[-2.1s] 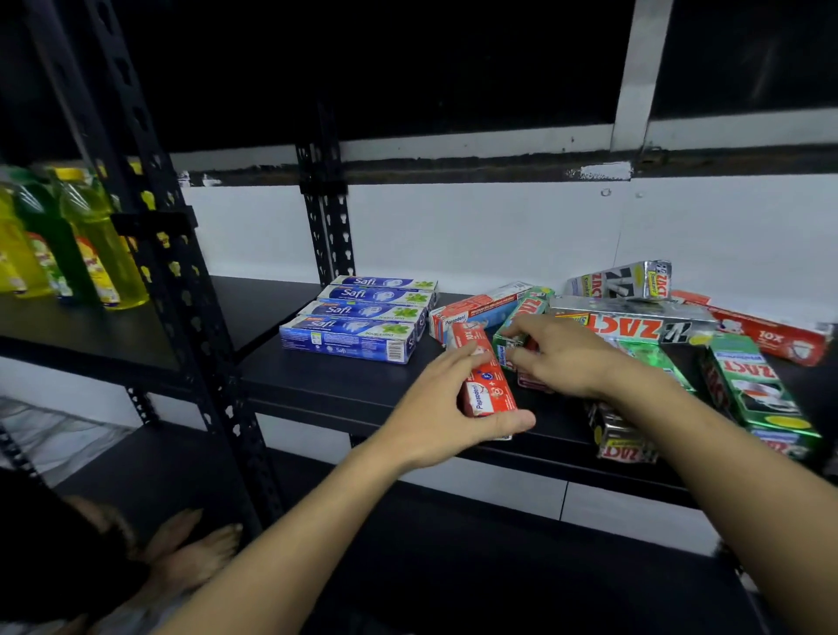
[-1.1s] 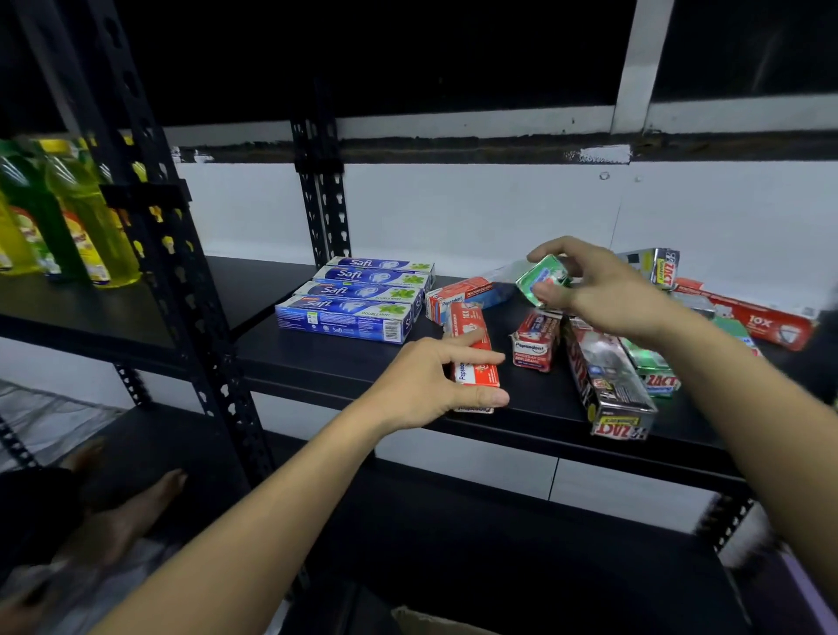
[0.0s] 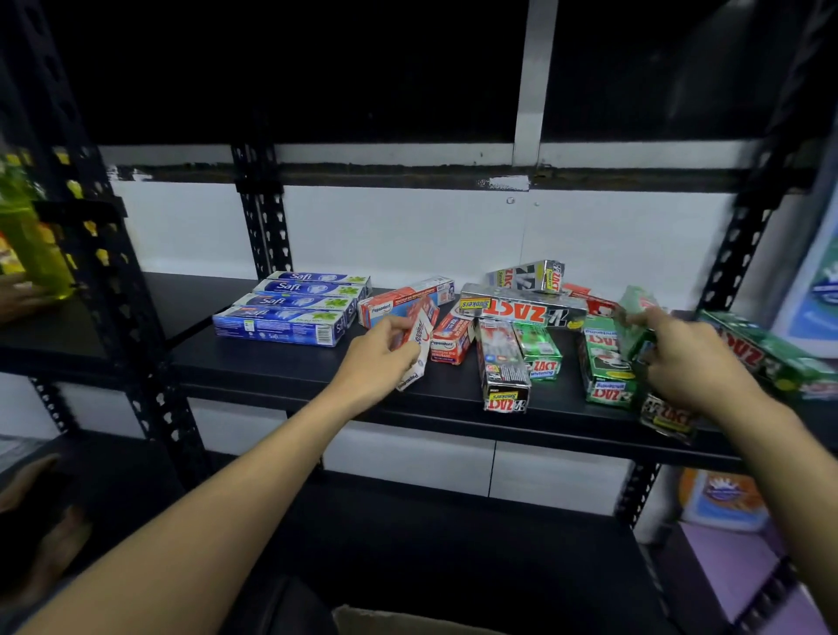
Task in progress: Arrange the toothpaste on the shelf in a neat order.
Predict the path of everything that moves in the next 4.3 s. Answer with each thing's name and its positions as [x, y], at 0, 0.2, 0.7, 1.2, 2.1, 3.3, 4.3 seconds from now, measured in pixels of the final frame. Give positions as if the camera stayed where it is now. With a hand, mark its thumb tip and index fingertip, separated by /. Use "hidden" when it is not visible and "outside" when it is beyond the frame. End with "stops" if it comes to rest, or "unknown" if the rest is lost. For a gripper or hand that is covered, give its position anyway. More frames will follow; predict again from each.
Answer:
red and white Pepsodent toothpaste box: [418, 343] [418, 342] [410, 324] [384, 342] [354, 338] stops
red and white Pepsodent toothpaste box: [403, 300] [403, 300] [403, 300] [403, 300] [403, 300] [418, 290] [413, 288]
green Zact toothpaste box: [636, 325] [653, 342] [647, 337] [664, 336] stops
left hand: [416, 349]/[417, 325] [401, 341]/[418, 324] [419, 345]/[397, 323] [364, 347]/[361, 348] [326, 330]/[329, 319] [317, 307]/[314, 297] [317, 306]/[314, 297]
right hand: [662, 366]/[636, 320] [661, 372]/[646, 322] [629, 354]/[636, 321] [452, 346]/[450, 318] [433, 324]/[440, 327] [421, 290]/[420, 279] [410, 295]/[411, 277]

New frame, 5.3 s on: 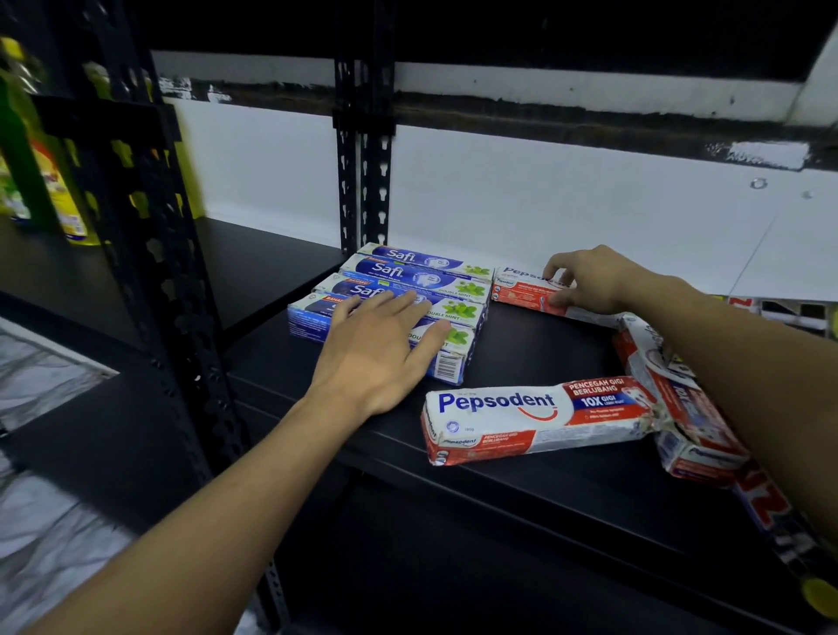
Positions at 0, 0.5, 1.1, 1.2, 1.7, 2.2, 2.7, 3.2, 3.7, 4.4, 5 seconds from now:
red and white Pepsodent toothpaste box: [540, 418] [540, 418] [540, 418] [540, 418] [540, 418] [540, 418] [540, 418] [540, 418] [540, 418] [614, 440] [577, 435]
red and white Pepsodent toothpaste box: [550, 295] [551, 295] [574, 300] stops
silver Zact toothpaste box: [794, 379] [794, 379] [794, 379] [794, 379] outside outside outside hidden outside outside outside
left hand: [445, 322]/[431, 299] [445, 322]/[430, 300] [446, 323]/[433, 300] [448, 324]/[431, 302] [498, 286]/[489, 270] [749, 470]/[736, 383] [725, 485]/[736, 396] [728, 486]/[743, 401] [728, 488]/[745, 405] [659, 468]/[669, 371] [546, 452]/[566, 390]
right hand: [547, 302]/[547, 280] [548, 304]/[548, 279] [605, 309]/[602, 264] [636, 318]/[631, 272] [794, 403]/[784, 338] outside outside outside outside outside [694, 487]/[665, 410]

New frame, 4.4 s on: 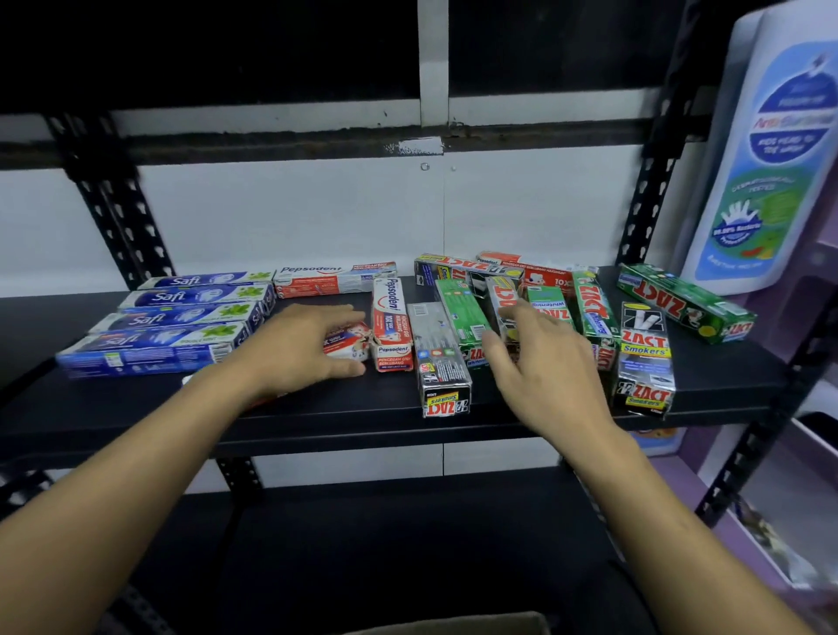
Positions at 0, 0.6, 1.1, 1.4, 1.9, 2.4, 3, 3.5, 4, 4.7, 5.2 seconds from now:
red and white Pepsodent toothpaste box: [308, 356] [291, 363] [283, 369] [275, 364] [253, 326] [257, 276] [266, 300] [304, 293] [358, 307] [331, 303] [315, 294]
red and white Pepsodent toothpaste box: [390, 322] [390, 322] [391, 319] [392, 351] [392, 351] [392, 351] [389, 312] [503, 288] [504, 282] [505, 275] [505, 275]
left hand: [365, 367]/[367, 306] [291, 384]/[302, 340] [273, 399]/[273, 348] [252, 399]/[255, 343] [214, 343]/[223, 284] [229, 292]/[206, 226] [257, 313]/[233, 264] [292, 292]/[268, 260] [336, 325]/[328, 302] [226, 326]/[212, 309] [237, 329]/[215, 309]
right hand: [490, 333]/[502, 321] [361, 366]/[357, 330] [404, 352]/[382, 336] [355, 354]/[350, 309] [308, 366]/[304, 309] [309, 312]/[307, 278] [364, 291]/[378, 261] [461, 273]/[466, 243] [394, 300]/[387, 279] [341, 301]/[343, 290] [327, 291]/[333, 284]

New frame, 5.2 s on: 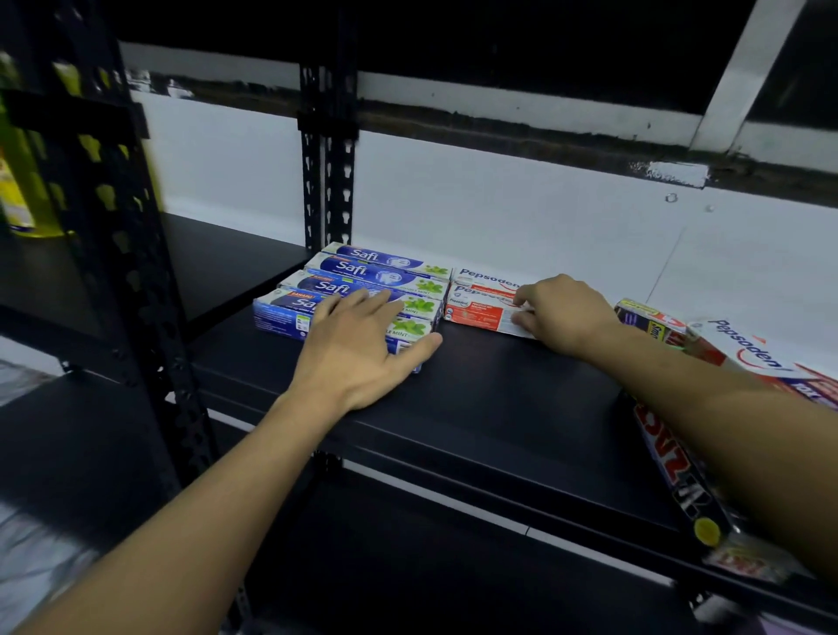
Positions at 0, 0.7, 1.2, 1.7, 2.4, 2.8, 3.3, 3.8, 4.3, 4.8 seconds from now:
red and white Pepsodent toothpaste box: [759, 360] [759, 360] [759, 360] [759, 360] [759, 360] [760, 367] [783, 395] [803, 397] [708, 405] [569, 404]
left hand: [435, 334]/[402, 298] [435, 347]/[402, 297] [436, 346]/[402, 299] [435, 347]/[401, 300] [440, 348]/[405, 300] [456, 344]/[429, 304] [795, 510]/[721, 421] outside/[730, 423] [752, 443]/[700, 321] [570, 420]/[562, 369]
right hand: [515, 312]/[519, 304] [533, 328]/[532, 307] [557, 342]/[582, 306] [554, 337]/[594, 314] [605, 343]/[617, 299] [765, 373]/[784, 340] [831, 456]/outside outside outside [678, 467]/[669, 390]

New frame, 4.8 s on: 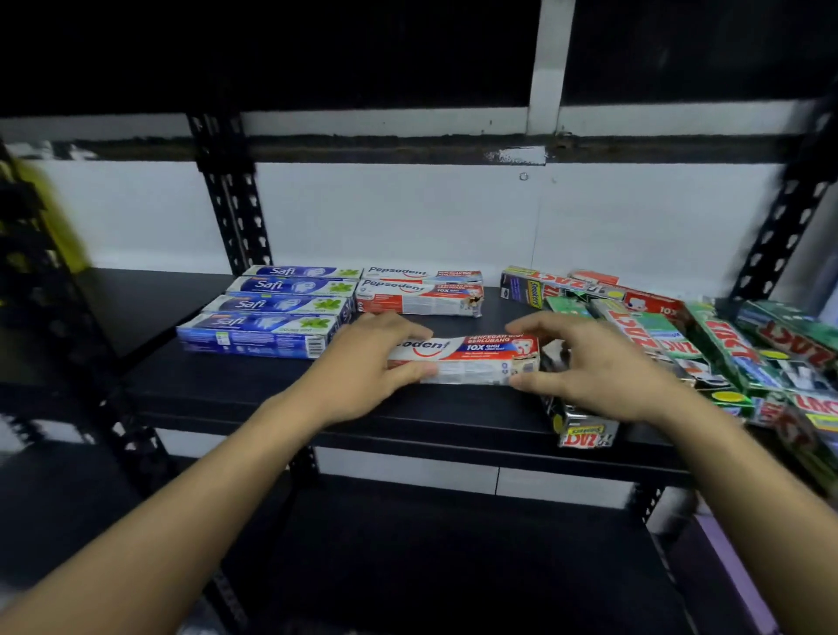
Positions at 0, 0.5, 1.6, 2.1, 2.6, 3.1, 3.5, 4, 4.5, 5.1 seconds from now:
red and white Pepsodent toothpaste box: [458, 359] [435, 355] [421, 315] stops
left hand: [435, 366]/[433, 330] [318, 313]/[302, 289] [322, 324]/[308, 307] [321, 324]/[307, 307] [322, 323]/[308, 307] [322, 324]/[307, 307] [322, 323]/[308, 307] [324, 323]/[309, 307] [358, 327]/[349, 301] [577, 332]/[572, 312]
right hand: [511, 381]/[504, 328] [472, 370]/[454, 332] [455, 329]/[456, 304] [455, 327]/[458, 303] [462, 331]/[461, 304] [459, 331]/[464, 304] [456, 330]/[459, 302] [470, 332]/[465, 295] [609, 346]/[605, 317] [683, 362]/[693, 375]

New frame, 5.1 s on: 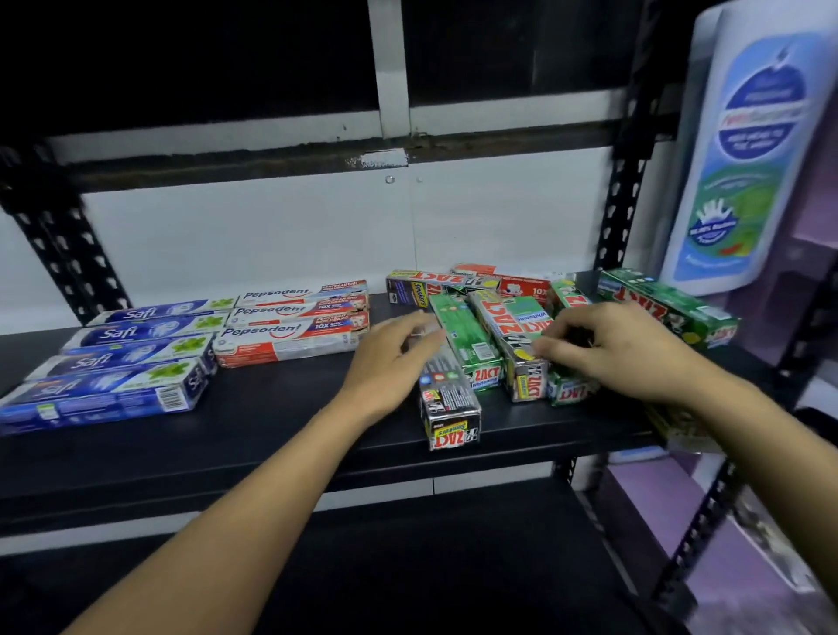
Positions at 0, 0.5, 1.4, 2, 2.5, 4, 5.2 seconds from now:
red and white Pepsodent toothpaste box: [508, 280] [506, 282] [513, 264] [419, 295] [234, 432] [285, 366] [288, 365]
left hand: [442, 331]/[440, 311] [440, 342]/[441, 318] [442, 342]/[442, 320] [334, 301]/[323, 280] [156, 489]/[152, 440] [186, 379]/[171, 337] [202, 388]/[210, 354]
right hand: [532, 344]/[547, 354] [529, 279]/[540, 264] [535, 255]/[533, 241] [463, 282]/[452, 262] [296, 440]/[278, 423] [326, 379]/[318, 356] [331, 367]/[363, 307]

